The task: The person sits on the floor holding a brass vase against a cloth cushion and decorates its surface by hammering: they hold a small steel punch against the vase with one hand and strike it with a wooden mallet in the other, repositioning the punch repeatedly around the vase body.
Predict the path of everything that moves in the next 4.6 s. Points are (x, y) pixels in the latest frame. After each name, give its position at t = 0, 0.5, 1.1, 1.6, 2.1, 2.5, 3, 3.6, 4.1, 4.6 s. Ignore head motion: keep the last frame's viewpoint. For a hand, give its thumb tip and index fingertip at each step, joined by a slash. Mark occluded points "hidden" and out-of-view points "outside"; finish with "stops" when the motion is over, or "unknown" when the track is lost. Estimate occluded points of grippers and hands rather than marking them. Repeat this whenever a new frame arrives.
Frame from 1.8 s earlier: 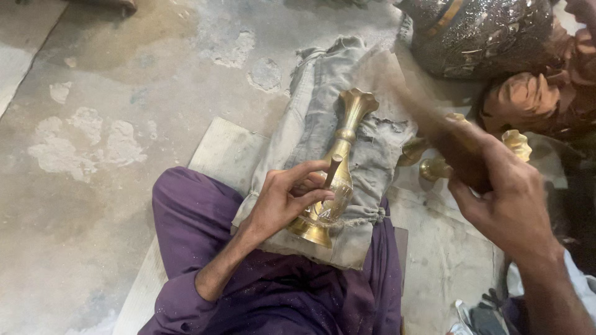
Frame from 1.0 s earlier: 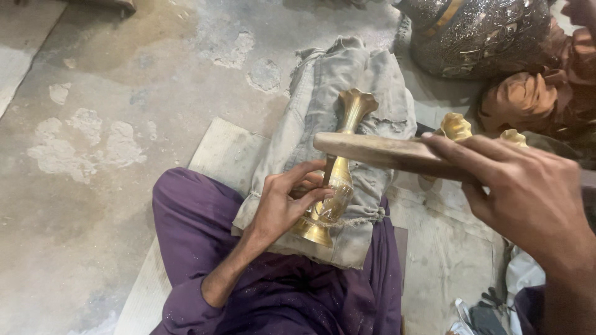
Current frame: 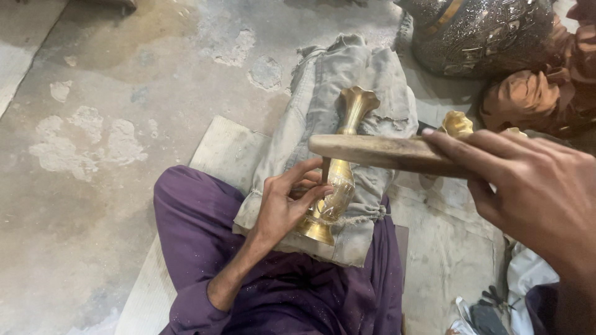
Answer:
wooden mallet stick: (438, 158) (440, 159) (435, 144) (425, 141) (442, 159) (436, 159) (436, 159) (427, 147) (417, 135) (432, 158)
small steel punch: (325, 172) (322, 171) (321, 171) (317, 173) (317, 173) (315, 174) (313, 175) stops
left hand: (330, 191)/(323, 161) (328, 190)/(320, 162) (325, 191)/(319, 163) (326, 193)/(314, 165) (325, 190)/(316, 163) (325, 191)/(314, 164) stops
right hand: (470, 175)/(440, 141) (466, 176)/(437, 139) (483, 177)/(463, 122) (464, 171)/(453, 123) (472, 179)/(437, 132) (468, 177)/(429, 133) (471, 181)/(435, 140) (468, 180)/(444, 122) (465, 183)/(450, 123) (472, 176)/(427, 134)

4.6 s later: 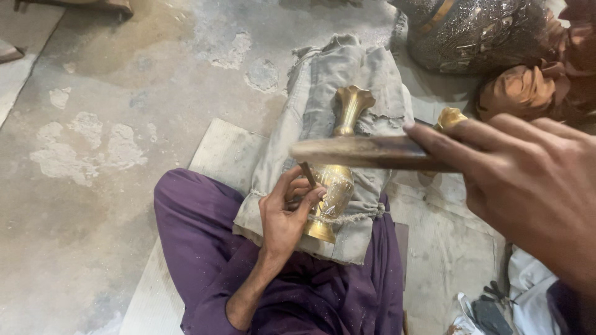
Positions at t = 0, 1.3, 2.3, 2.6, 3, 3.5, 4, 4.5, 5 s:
wooden mallet stick: (428, 154) (408, 135) (429, 161) (429, 159) (423, 166) (416, 149) (486, 178) (396, 169) (404, 164)
small steel punch: (309, 176) (310, 177) (311, 180) (312, 179) (313, 181) (311, 181) (292, 179) (312, 183) (313, 183)
left hand: (321, 191)/(309, 165) (323, 194)/(309, 167) (323, 193)/(310, 168) (325, 194)/(313, 170) (326, 194)/(315, 172) (324, 197)/(313, 173) (301, 192)/(297, 168) (314, 199)/(313, 172) (314, 199)/(315, 172)
right hand: (468, 171)/(423, 131) (456, 176)/(442, 121) (475, 177)/(427, 138) (462, 176)/(430, 133) (463, 179)/(426, 143) (466, 182)/(455, 124) (410, 229)/(425, 201) (397, 217)/(410, 180) (430, 198)/(420, 157)

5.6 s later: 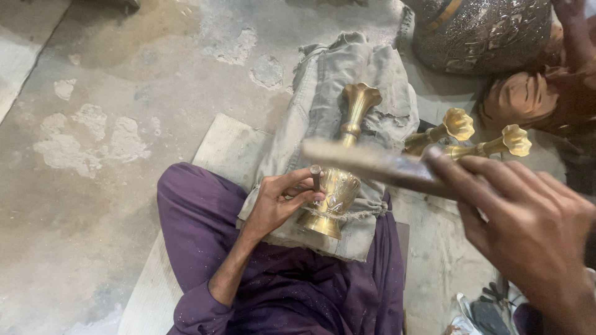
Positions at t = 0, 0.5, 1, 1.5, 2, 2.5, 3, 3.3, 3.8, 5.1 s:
wooden mallet stick: (419, 175) (422, 191) (356, 227) (457, 211) (395, 176) (444, 177) (440, 177) (430, 176) (420, 160) (425, 182)
small steel punch: (317, 181) (284, 180) (295, 172) (306, 170) (320, 176) (321, 182) (311, 182) (309, 183) (311, 184) (313, 190)
left hand: (317, 196)/(319, 171) (297, 181)/(296, 171) (312, 182)/(296, 163) (316, 189)/(307, 162) (325, 192)/(321, 164) (325, 191)/(322, 171) (322, 193)/(312, 175) (323, 195)/(310, 173) (322, 196)/(313, 175) (324, 200)/(314, 183)
right hand: (450, 194)/(437, 153) (447, 218)/(449, 182) (348, 270)/(347, 222) (384, 230)/(400, 213) (412, 209)/(415, 170) (451, 188)/(437, 148) (445, 188)/(422, 152) (444, 187)/(423, 146) (457, 196)/(438, 144) (459, 203)/(436, 157)

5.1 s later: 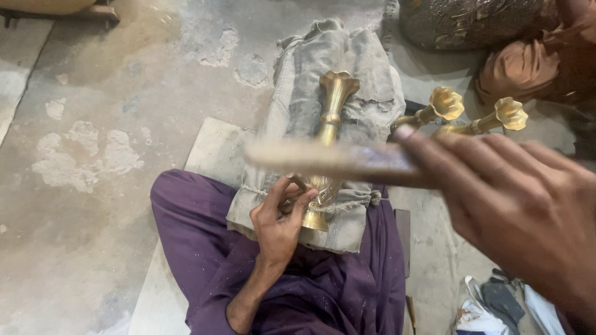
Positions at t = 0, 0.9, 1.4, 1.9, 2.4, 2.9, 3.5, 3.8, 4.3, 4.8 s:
wooden mallet stick: (405, 166) (402, 172) (405, 182) (410, 205) (413, 201) (326, 208) (346, 199) (458, 217) (383, 189) (425, 197)
small steel punch: (301, 184) (300, 189) (299, 193) (284, 206) (268, 221) (256, 183) (289, 171) (330, 174) (342, 178) (345, 184)
left hand: (313, 194)/(301, 177) (306, 198)/(296, 178) (309, 199)/(297, 184) (303, 207)/(296, 193) (292, 203)/(283, 194) (276, 190)/(256, 173) (296, 186)/(286, 153) (321, 190)/(332, 163) (325, 196)/(344, 169) (328, 198)/(349, 174)
right hand: (443, 184)/(412, 140) (450, 192)/(420, 150) (448, 202)/(415, 160) (451, 212)/(417, 172) (452, 214)/(430, 178) (326, 234)/(337, 215) (338, 239)/(343, 214) (368, 221)/(387, 212) (391, 221)/(403, 186) (431, 224)/(447, 185)

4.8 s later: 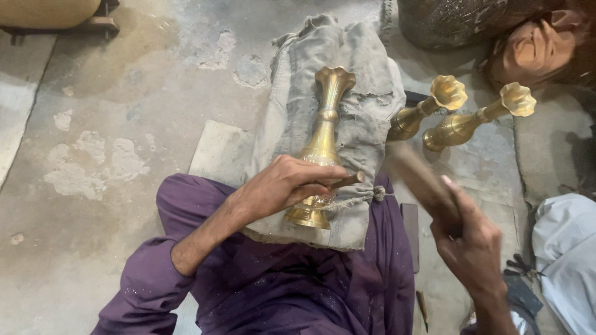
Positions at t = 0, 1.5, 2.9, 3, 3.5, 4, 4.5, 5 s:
wooden mallet stick: (430, 191) (445, 213) (458, 225) (428, 215) (459, 212) (441, 224) (436, 218) (424, 207)
small steel punch: (346, 181) (349, 191) (351, 196) (350, 197) (350, 193) (349, 201) (343, 198) (332, 191)
left hand: (329, 196)/(349, 171) (328, 203)/(351, 183) (325, 203)/(354, 190) (326, 202)/(354, 191) (326, 202)/(349, 188) (323, 204)/(352, 194) (321, 203)/(345, 189) (322, 200)/(338, 188)
right hand: (437, 217)/(452, 177) (441, 222)/(452, 198) (437, 230)/(453, 203) (450, 223)/(446, 204) (441, 228)/(465, 201) (439, 228)/(450, 208) (461, 222)/(457, 201) (453, 224)/(446, 195)

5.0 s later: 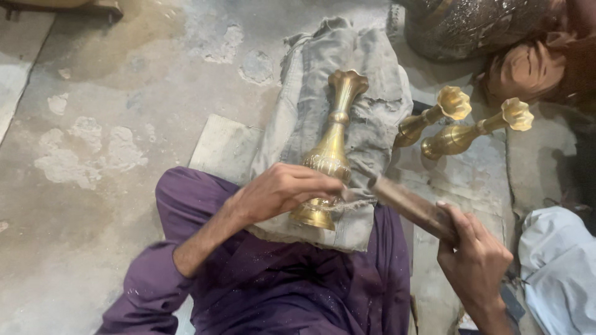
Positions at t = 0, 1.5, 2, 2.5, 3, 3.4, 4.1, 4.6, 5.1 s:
wooden mallet stick: (424, 212) (415, 196) (467, 231) (443, 253) (326, 227) (333, 206) (444, 203) (424, 184) (427, 196)
small steel punch: (338, 193) (338, 185) (232, 156) (170, 199) (242, 179) (252, 170) (338, 174) (355, 184) (356, 185)
left hand: (327, 201)/(345, 190) (326, 198)/(341, 175) (248, 165)/(234, 147) (181, 210)/(168, 198) (250, 191)/(240, 169) (261, 186)/(253, 160) (330, 190)/(343, 163) (338, 197)/(364, 176) (337, 194)/(363, 178)
right hand: (450, 231)/(446, 202) (447, 221)/(437, 183) (424, 245)/(437, 228) (371, 246)/(386, 244) (329, 246)/(343, 228) (329, 237)/(338, 217) (363, 223)/(373, 218) (393, 223)/(402, 221) (402, 219)/(413, 213)

